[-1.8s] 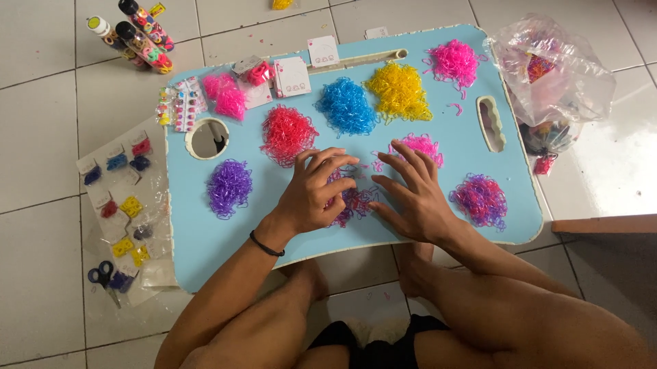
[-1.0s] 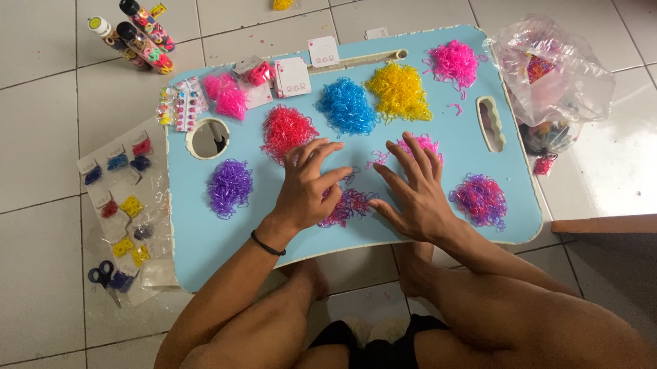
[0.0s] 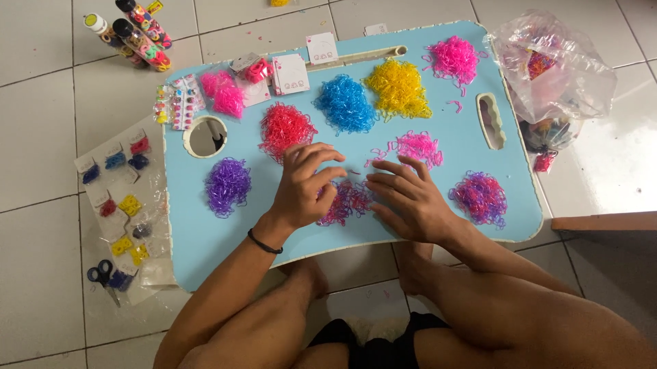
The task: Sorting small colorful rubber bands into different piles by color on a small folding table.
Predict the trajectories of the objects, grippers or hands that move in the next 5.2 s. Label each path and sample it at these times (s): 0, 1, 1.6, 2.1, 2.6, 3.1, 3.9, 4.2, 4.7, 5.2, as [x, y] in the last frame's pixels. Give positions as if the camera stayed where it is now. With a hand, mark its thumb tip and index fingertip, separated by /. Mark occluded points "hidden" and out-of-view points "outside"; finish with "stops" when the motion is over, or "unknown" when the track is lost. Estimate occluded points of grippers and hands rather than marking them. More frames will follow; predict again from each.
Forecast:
left hand: [326, 180]/[344, 178] [343, 205]/[350, 205] [341, 194]/[354, 189] [342, 196]/[355, 192] [340, 193]/[355, 189] [339, 193]/[348, 194] [335, 185]/[354, 175] stops
right hand: [369, 207]/[365, 189] [380, 207]/[367, 207] [378, 201]/[368, 198] [380, 201]/[370, 197] [377, 208]/[370, 204] [378, 193]/[372, 178] [367, 208]/[359, 191] [366, 225]/[355, 211] [369, 227]/[364, 217] [364, 250]/[356, 232]

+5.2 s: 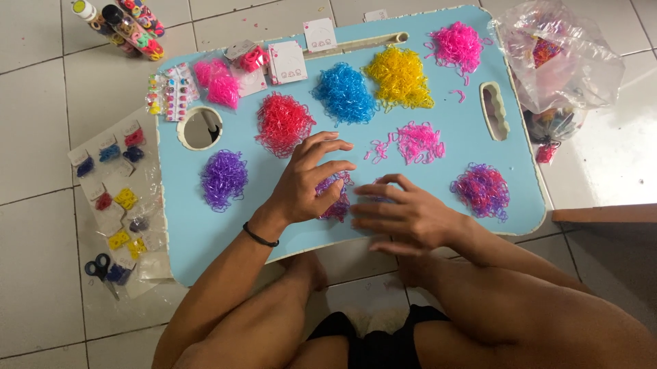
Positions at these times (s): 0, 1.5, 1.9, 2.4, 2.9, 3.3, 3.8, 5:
small clump of purple and red rubber bands: hidden hidden hidden [374, 196] [381, 197] [383, 196] [409, 201] hidden
left hand: [339, 181]/[354, 169] [322, 165]/[338, 167] [323, 166]/[339, 168] [323, 166]/[338, 169] [322, 166]/[338, 168] stops
right hand: [364, 245]/[356, 228] [356, 223]/[346, 198] [357, 222]/[349, 202] [384, 199]/[380, 192] [364, 217]/[359, 210] [388, 193]/[386, 178] [389, 212]/[384, 210] [437, 199]/[488, 132]

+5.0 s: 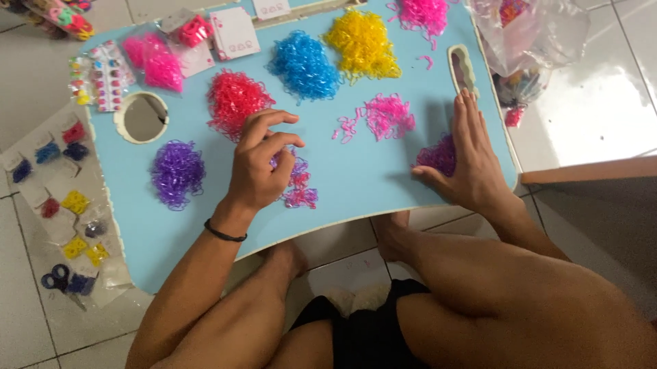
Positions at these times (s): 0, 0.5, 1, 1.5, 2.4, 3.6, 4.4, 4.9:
small pile of mixed purple, red and pink rubber bands: [298, 180] [298, 180] [289, 193] [321, 180] stops
left hand: [282, 146]/[302, 148] [260, 137]/[283, 121] [232, 133]/[239, 105] [258, 136]/[273, 123] [323, 179]/[311, 177] [304, 158]/[315, 149] [313, 171]/[319, 163] [314, 174]/[311, 174]
right hand: [409, 175]/[457, 99] [354, 206]/[347, 153] [261, 212]/[255, 161] [325, 163]/[315, 156] [347, 182]/[332, 170] [338, 193]/[329, 148] [340, 197]/[332, 171] [336, 199]/[328, 167]

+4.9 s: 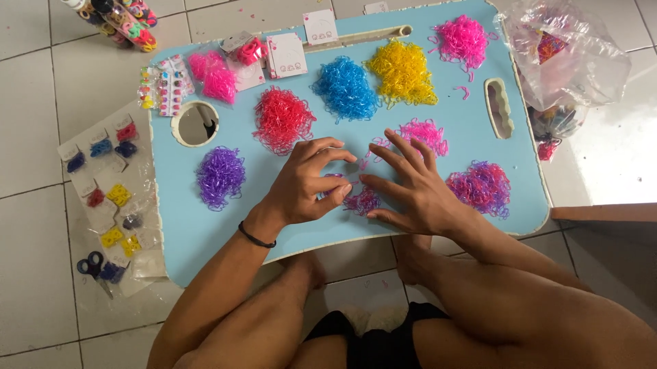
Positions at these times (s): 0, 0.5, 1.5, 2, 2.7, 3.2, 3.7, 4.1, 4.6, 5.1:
left hand: [349, 188]/[344, 189] [340, 177]/[353, 169] [341, 174]/[351, 177] [336, 166]/[330, 181] [335, 177]/[331, 176] [349, 172]/[342, 164] [357, 180]/[350, 169] [354, 176]/[348, 169] [339, 166]/[341, 163] [335, 175]/[348, 167]
right hand: [366, 215]/[361, 183] [363, 214]/[358, 181] [366, 218]/[355, 180] [369, 215]/[362, 185] [371, 211]/[365, 182] [373, 195]/[368, 179] [369, 182]/[365, 178] [374, 172]/[373, 166] [405, 156]/[404, 153] [371, 195]/[363, 179]

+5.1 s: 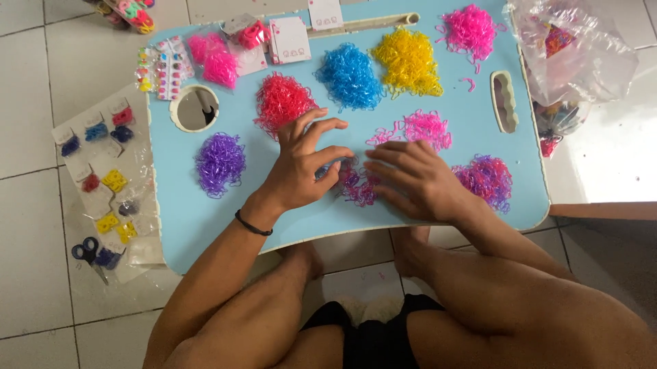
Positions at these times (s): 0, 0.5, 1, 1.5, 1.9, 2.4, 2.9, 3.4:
left hand: [337, 163]/[350, 156] [327, 165]/[331, 168] [338, 158]/[340, 157] [336, 156]/[343, 149] [331, 160]/[340, 157] [342, 168]/[350, 165] [346, 178]/[348, 174] [342, 171]/[345, 170]
right hand: [373, 184]/[365, 168] [362, 200]/[360, 175] [360, 199]/[356, 170] [358, 212]/[344, 169] [368, 189]/[366, 159] [366, 195]/[363, 174] [366, 199]/[364, 187] [362, 197]/[357, 163]

